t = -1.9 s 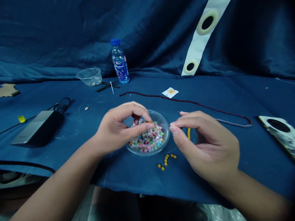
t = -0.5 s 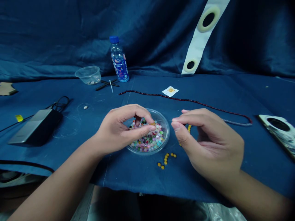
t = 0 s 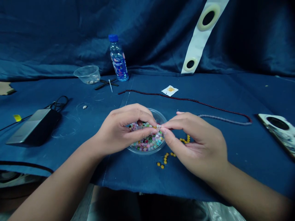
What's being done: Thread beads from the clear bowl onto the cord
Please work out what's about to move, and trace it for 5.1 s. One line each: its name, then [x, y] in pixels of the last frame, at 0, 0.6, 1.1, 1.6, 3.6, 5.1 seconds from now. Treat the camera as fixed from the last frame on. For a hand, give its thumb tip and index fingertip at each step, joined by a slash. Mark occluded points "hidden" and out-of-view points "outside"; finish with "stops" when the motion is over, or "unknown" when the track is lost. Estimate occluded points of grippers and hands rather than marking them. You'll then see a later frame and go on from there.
yellow bead: [155, 127] [148, 154] hidden hidden hidden hidden
left hand: [156, 133]/[158, 129] [151, 135]/[155, 123] [156, 136]/[159, 130] [152, 127]/[154, 119] unknown
right hand: [165, 130]/[161, 132] [156, 147]/[155, 149] [158, 139]/[154, 143] [168, 126]/[166, 130] [177, 119]/[175, 124] [171, 129]/[169, 131]

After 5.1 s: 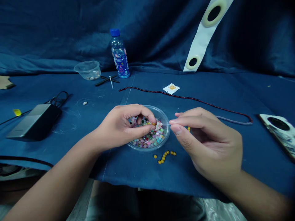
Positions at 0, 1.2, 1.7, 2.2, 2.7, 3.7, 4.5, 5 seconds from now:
cord strung with dark red, lavender and yellow beads: [240, 123] [239, 123] [237, 123] [230, 123] [223, 126] [231, 124] [247, 125] [257, 126]
yellow bead: [153, 123] [155, 124] [156, 126] [156, 145] hidden hidden hidden hidden
left hand: [153, 128]/[154, 124] [155, 129]/[159, 126] [155, 132]/[162, 125] [137, 130]/[136, 114] [137, 117]/[126, 106] [157, 132]/[160, 128] unknown
right hand: [172, 126]/[171, 128] [169, 126]/[163, 127] [164, 129]/[161, 132] [156, 145]/[154, 149] [158, 143]/[153, 144] [163, 129]/[158, 131] [174, 117]/[172, 121] [176, 116]/[173, 120]

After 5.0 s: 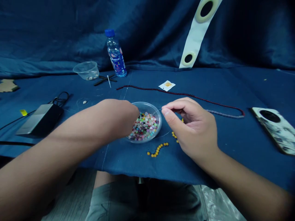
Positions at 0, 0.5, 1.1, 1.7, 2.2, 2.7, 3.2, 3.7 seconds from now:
cord strung with dark red, lavender and yellow beads: [232, 117] [230, 115] [222, 113] [219, 114] [216, 107] [210, 113] [207, 115] [211, 114]
yellow bead: hidden hidden hidden [146, 127] [147, 117] [149, 120] stops
left hand: [127, 124]/[127, 126] [138, 120]/[140, 123] [141, 122]/[141, 126] [142, 125]/[145, 128] [148, 120]/[148, 118] [149, 124]/[149, 122] stops
right hand: [166, 111]/[163, 115] [166, 111]/[163, 114] [166, 111]/[163, 114] [166, 110]/[164, 115] [166, 115]/[162, 115] [164, 119]/[159, 118] [163, 118]/[158, 120] [159, 122]/[153, 121]

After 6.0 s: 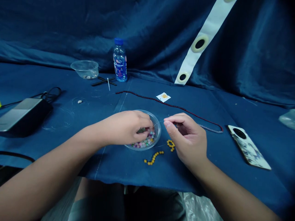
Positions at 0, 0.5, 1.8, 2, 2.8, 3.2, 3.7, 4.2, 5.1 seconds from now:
yellow bead: hidden hidden [151, 126] [152, 125] [150, 126] [150, 126] [150, 126] [152, 133] hidden
left hand: [148, 134]/[150, 136] [149, 140]/[147, 142] [150, 127]/[154, 126] [150, 127]/[158, 125] [150, 128]/[158, 125] [149, 128]/[159, 126] [150, 129]/[156, 128] [152, 135]/[153, 137] [143, 118]/[147, 117]
right hand: [166, 123]/[164, 125] [166, 124]/[164, 126] [170, 127]/[170, 126] [170, 128]/[170, 126] [169, 134]/[168, 135] [168, 133]/[167, 133] [165, 133]/[162, 133] [160, 131]/[155, 131] [161, 124]/[158, 125]

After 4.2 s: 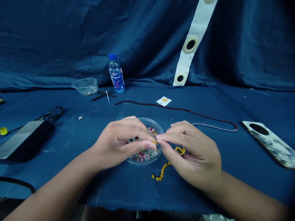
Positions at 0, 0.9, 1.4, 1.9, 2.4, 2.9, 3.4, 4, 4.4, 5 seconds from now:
cord strung with dark red, lavender and yellow beads: [226, 130] [221, 131] [224, 131] [227, 133] [189, 128] [228, 130] [224, 131] [223, 131] stops
left hand: [154, 145]/[156, 147] [143, 127]/[148, 125] [137, 135]/[140, 138] [141, 134]/[138, 140] [149, 136]/[149, 130] [151, 135]/[151, 133] [151, 137]/[151, 135] [151, 137]/[153, 134] stops
right hand: [163, 139]/[157, 140] [164, 130]/[161, 132] [170, 127]/[167, 130] [170, 126]/[168, 129] [189, 112]/[189, 115] [178, 128]/[177, 128] [174, 133]/[171, 132] [173, 132]/[169, 133] [172, 132]/[169, 133] [168, 134]/[164, 136]

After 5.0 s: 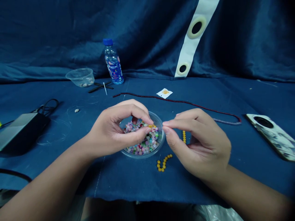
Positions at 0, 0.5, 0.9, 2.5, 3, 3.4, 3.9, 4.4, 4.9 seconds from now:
cord strung with dark red, lavender and yellow beads: [230, 123] [228, 123] [228, 123] hidden hidden hidden [205, 151] [213, 147] [281, 140]
yellow bead: [150, 126] [155, 131] [155, 132] hidden hidden hidden hidden hidden hidden
left hand: [150, 130]/[153, 127] [152, 135]/[158, 133] [153, 135]/[154, 127] [127, 134]/[126, 140] [136, 141]/[138, 139] [141, 139]/[144, 134] [131, 188]/[140, 178] [121, 144]/[129, 136] [147, 132]/[152, 130]
right hand: [168, 127]/[163, 128] [162, 131]/[157, 132] [161, 133]/[157, 134] unknown

